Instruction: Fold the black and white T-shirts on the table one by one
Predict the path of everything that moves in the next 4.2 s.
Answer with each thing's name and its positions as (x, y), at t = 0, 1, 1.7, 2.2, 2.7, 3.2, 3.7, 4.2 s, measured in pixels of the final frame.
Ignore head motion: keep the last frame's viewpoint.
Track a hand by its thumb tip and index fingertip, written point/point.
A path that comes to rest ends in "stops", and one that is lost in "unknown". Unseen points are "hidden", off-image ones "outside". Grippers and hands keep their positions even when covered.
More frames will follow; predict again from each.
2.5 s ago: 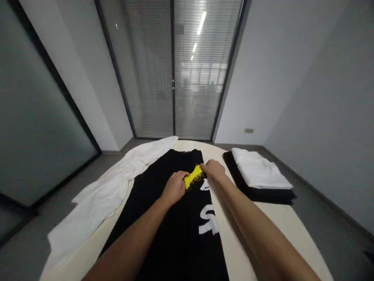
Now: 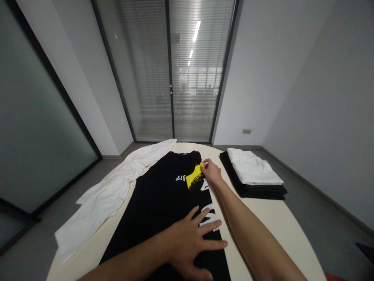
black T-shirt with yellow and white print: (173, 205) (174, 202) (179, 203) (195, 202) (188, 204) (184, 202) stops
left hand: outside/(231, 245) (209, 238)/(209, 207) (226, 238)/(220, 239) (251, 240)/(242, 238) (168, 180)/(170, 173) (156, 175)/(158, 171) (149, 173)/(154, 168) (156, 180)/(157, 169)
right hand: (202, 167)/(203, 164) (199, 161)/(197, 156) (205, 163)/(202, 159) (215, 164)/(213, 162) (203, 160)/(202, 158) (179, 157)/(180, 156) (169, 160)/(172, 153) (171, 171)/(175, 171)

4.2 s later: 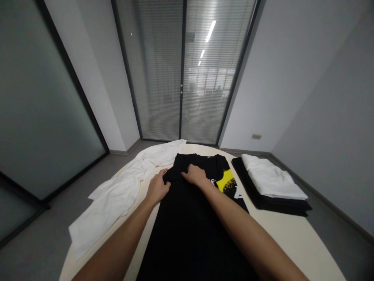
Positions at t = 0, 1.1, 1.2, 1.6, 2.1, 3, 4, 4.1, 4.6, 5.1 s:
left hand: (167, 182)/(168, 170) (166, 181)/(170, 178) (167, 180)/(171, 178) (169, 175)/(170, 178) (169, 177)/(170, 178) (166, 180)/(170, 174) (169, 173)/(170, 175) (169, 175)/(169, 175) (173, 177)/(172, 176) (186, 186)/(188, 181)
right hand: (182, 174)/(187, 174) (189, 173)/(191, 170) (189, 173)/(192, 173) (176, 188)/(176, 178) (173, 185)/(174, 177) (181, 180)/(180, 177) (186, 175)/(183, 173) (184, 176)/(181, 175) (183, 180)/(183, 175) (189, 167)/(189, 164)

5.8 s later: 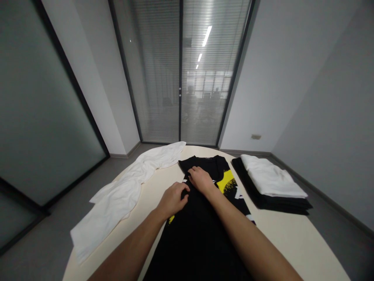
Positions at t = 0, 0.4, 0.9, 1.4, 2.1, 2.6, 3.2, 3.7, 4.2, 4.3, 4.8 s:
black T-shirt with yellow and white print: (203, 208) (202, 209) (202, 208) (207, 208) (208, 207) (208, 203) (211, 208) (211, 215) (211, 214) (211, 215) (213, 217)
left hand: (185, 195)/(189, 192) (191, 200)/(191, 195) (191, 200)/(191, 197) (194, 190)/(195, 192) (195, 202)/(200, 189) (195, 201)/(200, 195) (200, 206)/(196, 201) (197, 198)/(195, 200) (193, 224)/(199, 226) (192, 227)/(197, 228) (202, 226)/(205, 228)
right hand: (190, 176)/(188, 174) (194, 175)/(192, 167) (184, 169)/(183, 167) (193, 161)/(195, 156) (198, 163)/(199, 155) (197, 154)/(198, 154) (205, 161)/(205, 159) (196, 176)/(200, 180) (196, 177)/(197, 176) (196, 179)/(197, 174) (200, 184)/(197, 171)

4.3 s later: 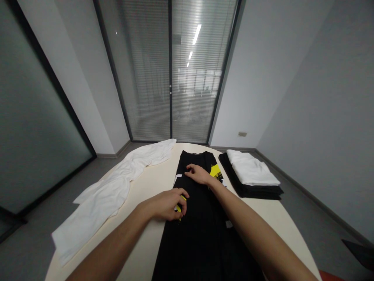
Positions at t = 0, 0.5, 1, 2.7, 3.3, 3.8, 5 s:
black T-shirt with yellow and white print: (199, 205) (200, 207) (202, 208) (203, 209) (203, 208) (205, 208) (206, 205)
left hand: (180, 217)/(184, 218) (188, 215)/(191, 217) (186, 265)/(191, 256) outside (195, 245)/(200, 249) (205, 242)/(213, 244) (199, 226)/(206, 206)
right hand: (185, 174)/(186, 169) (188, 178)/(186, 166) (191, 178)/(186, 177) (191, 177)/(187, 176) (193, 175)/(190, 172) (196, 176)/(192, 171) (205, 171)/(202, 171)

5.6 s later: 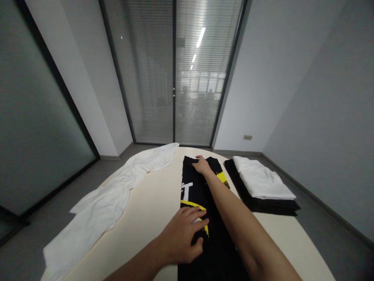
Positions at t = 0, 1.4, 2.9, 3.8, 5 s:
black T-shirt with yellow and white print: (210, 212) (212, 216) (212, 222) (212, 226) (205, 214)
left hand: (203, 244)/(211, 222) (212, 262)/(223, 230) outside outside (185, 183)/(186, 175)
right hand: (193, 163)/(195, 158) (213, 167)/(215, 167) (216, 177)/(208, 174) (212, 189)/(205, 180) (215, 179)/(213, 174)

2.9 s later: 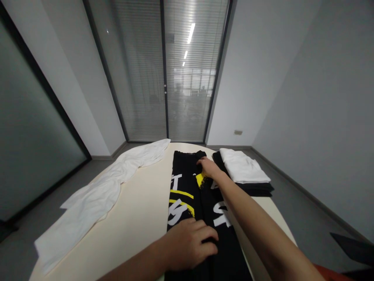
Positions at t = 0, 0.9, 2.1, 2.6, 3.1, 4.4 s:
black T-shirt with yellow and white print: (198, 206) (197, 209) (194, 201) (186, 190) stops
left hand: (213, 253)/(214, 252) (209, 271)/(213, 268) (174, 174)/(176, 168) (173, 166)/(175, 160) (173, 196)/(175, 185) (167, 197)/(173, 193)
right hand: (204, 168)/(196, 165) (199, 178)/(193, 171) (203, 169)/(201, 165) (197, 164)/(198, 159) (181, 202)/(180, 201) outside

